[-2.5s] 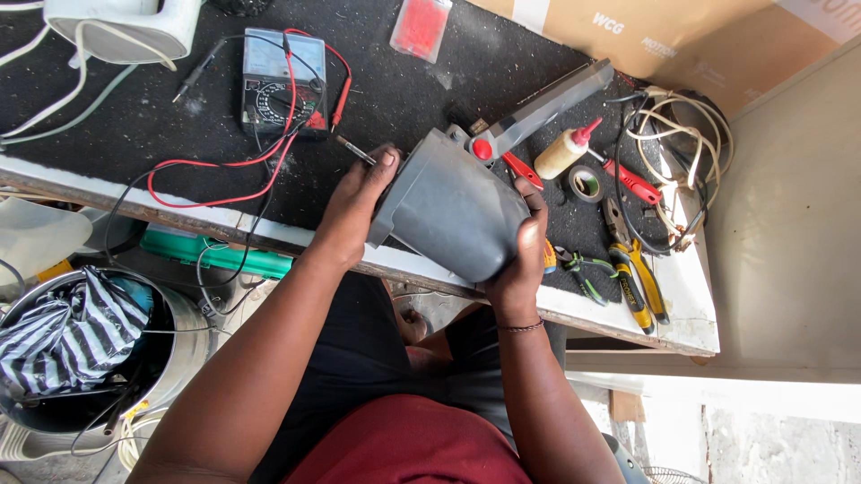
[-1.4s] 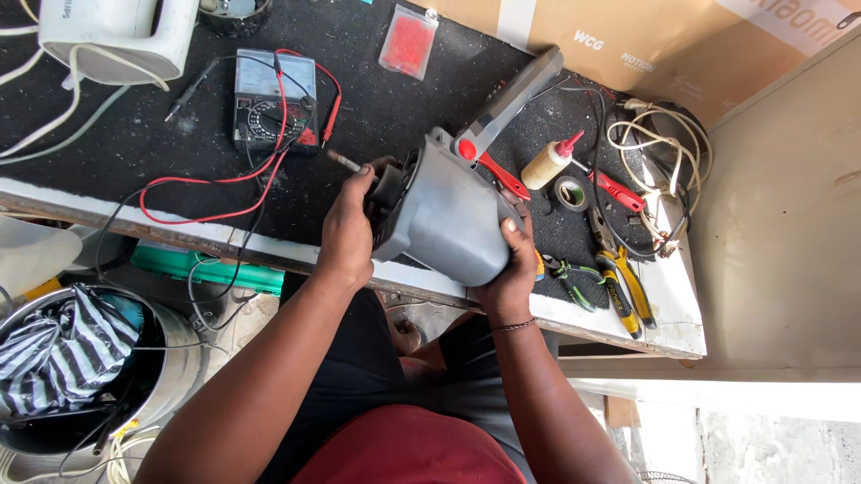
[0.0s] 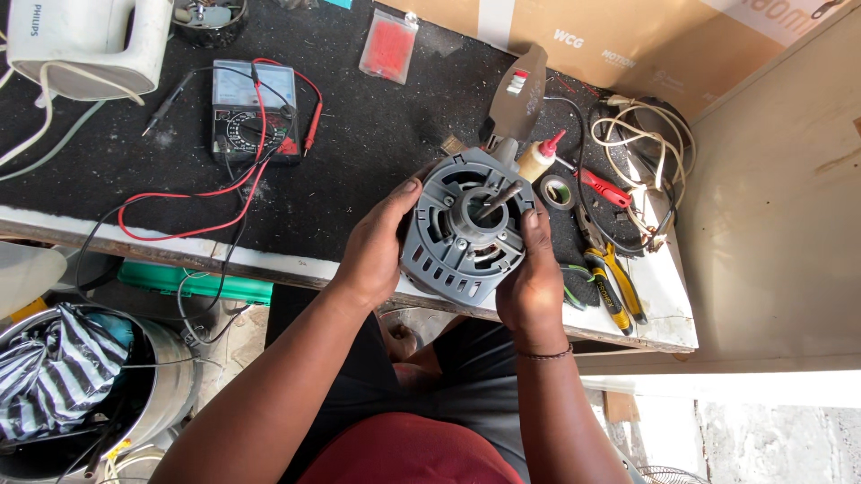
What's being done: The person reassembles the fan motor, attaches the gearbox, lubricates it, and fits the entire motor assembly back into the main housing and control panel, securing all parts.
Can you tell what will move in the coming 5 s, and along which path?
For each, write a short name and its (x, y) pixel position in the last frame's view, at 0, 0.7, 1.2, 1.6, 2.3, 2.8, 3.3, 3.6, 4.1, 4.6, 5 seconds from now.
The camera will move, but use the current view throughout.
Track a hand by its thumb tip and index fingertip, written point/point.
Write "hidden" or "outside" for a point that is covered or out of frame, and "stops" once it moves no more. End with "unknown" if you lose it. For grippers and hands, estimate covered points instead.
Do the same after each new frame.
left hand: (410, 191)/(438, 164) (428, 215)/(431, 170) (430, 176)/(450, 158) (418, 203)/(437, 165) (447, 273)/(415, 180) (480, 281)/(413, 177) (481, 290)/(419, 183) (488, 278)/(424, 180) (490, 289)/(431, 186) (407, 222)/(416, 174) (410, 226)/(411, 170)
right hand: (525, 218)/(522, 183) (463, 142)/(467, 166) (457, 151)/(448, 177) (448, 144)/(439, 155) (420, 171)/(426, 184) (434, 163)/(437, 172) (500, 293)/(443, 167) (496, 309)/(443, 161) (511, 301)/(448, 159) (407, 173)/(406, 177) (400, 174)/(395, 172)

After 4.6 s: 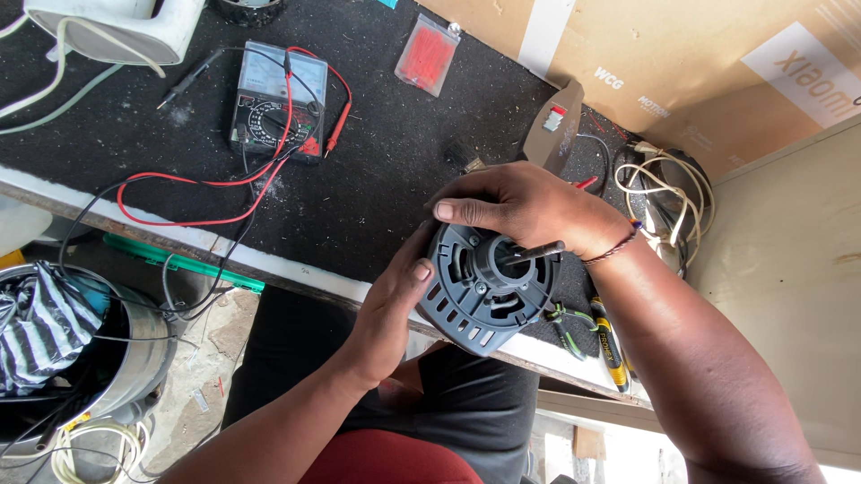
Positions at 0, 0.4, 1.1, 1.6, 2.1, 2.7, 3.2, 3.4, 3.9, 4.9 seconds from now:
left hand: (429, 261)/(443, 206) (431, 266)/(439, 202) (427, 268)/(447, 206) (431, 258)/(457, 208) (440, 266)/(462, 214) (505, 355)/(497, 191) (497, 354)/(498, 190) (489, 360)/(518, 189) (491, 350)/(555, 215) (518, 331)/(559, 235)
right hand: (435, 207)/(430, 206) (428, 206)/(421, 199) (493, 179)/(481, 199) (487, 184)/(502, 208) (575, 173)/(561, 152) (548, 278)/(509, 246) (545, 278)/(505, 241) (514, 338)/(512, 253) (458, 322)/(505, 257) (458, 324)/(529, 240)

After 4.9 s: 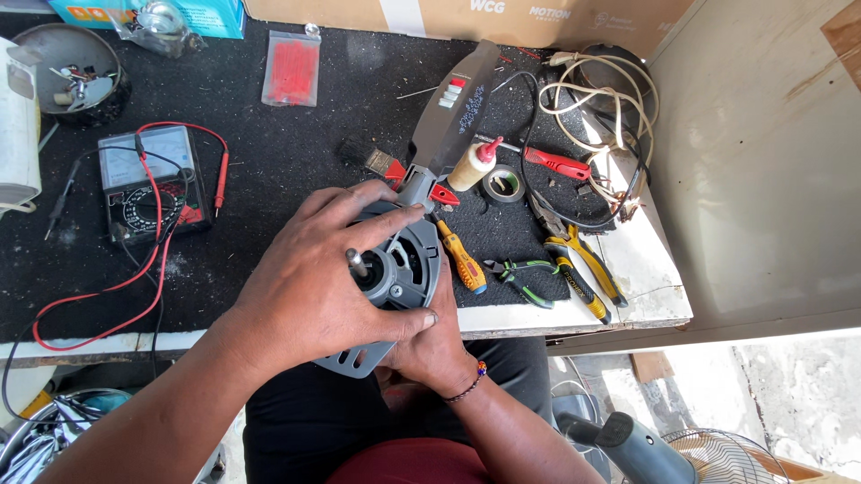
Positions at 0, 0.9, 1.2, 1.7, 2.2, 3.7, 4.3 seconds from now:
grey fan motor housing with control panel arm: (385, 274) (390, 271) (389, 274) (373, 274) (369, 276) (347, 268) (371, 288)
left hand: (421, 324)/(424, 212) (432, 322)/(424, 206) (425, 327)/(423, 207) (370, 366)/(362, 211) (364, 360)/(323, 197) (305, 344)/(326, 297) (308, 349)/(331, 355)
right hand: (361, 339)/(412, 225) (440, 266)/(433, 226) (441, 267)/(434, 231) (422, 314)/(410, 250) (423, 309)/(416, 260) (379, 346)/(411, 214) (406, 353)/(427, 238)

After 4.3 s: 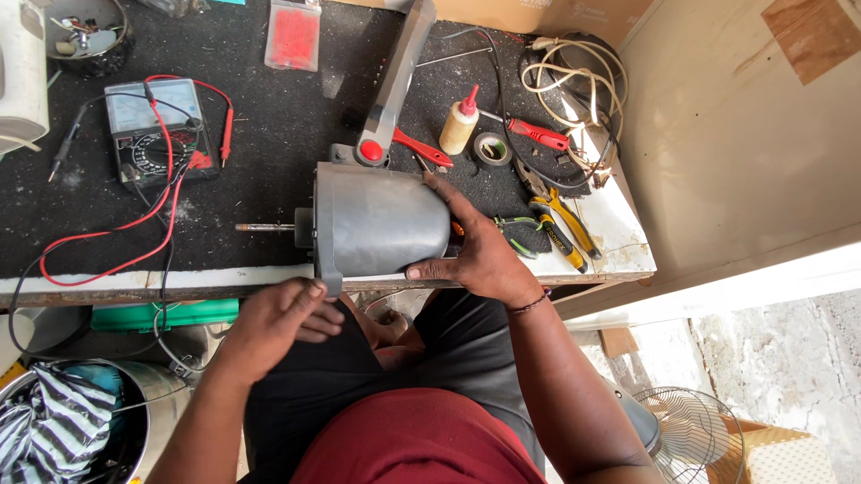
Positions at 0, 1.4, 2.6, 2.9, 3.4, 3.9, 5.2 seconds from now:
grey fan motor housing with control panel arm: (377, 219) (288, 220) (283, 244) (285, 246) (242, 184) (264, 161) (308, 164)
small oil bottle with red nozzle: (459, 126) (457, 122) (341, 47) stops
left hand: (315, 280)/(333, 295) (269, 288)/(229, 177) (305, 298)/(167, 190) (336, 293)/(165, 227) (219, 264)/(125, 105) (221, 213)/(212, 77) (320, 234)/(311, 66)
right hand: (408, 277)/(427, 176) (452, 138)/(494, 91) (397, 73)/(366, 9) (398, 117)/(338, 52) (482, 146)/(472, 58) (495, 200)/(489, 128) (533, 215)/(491, 134)

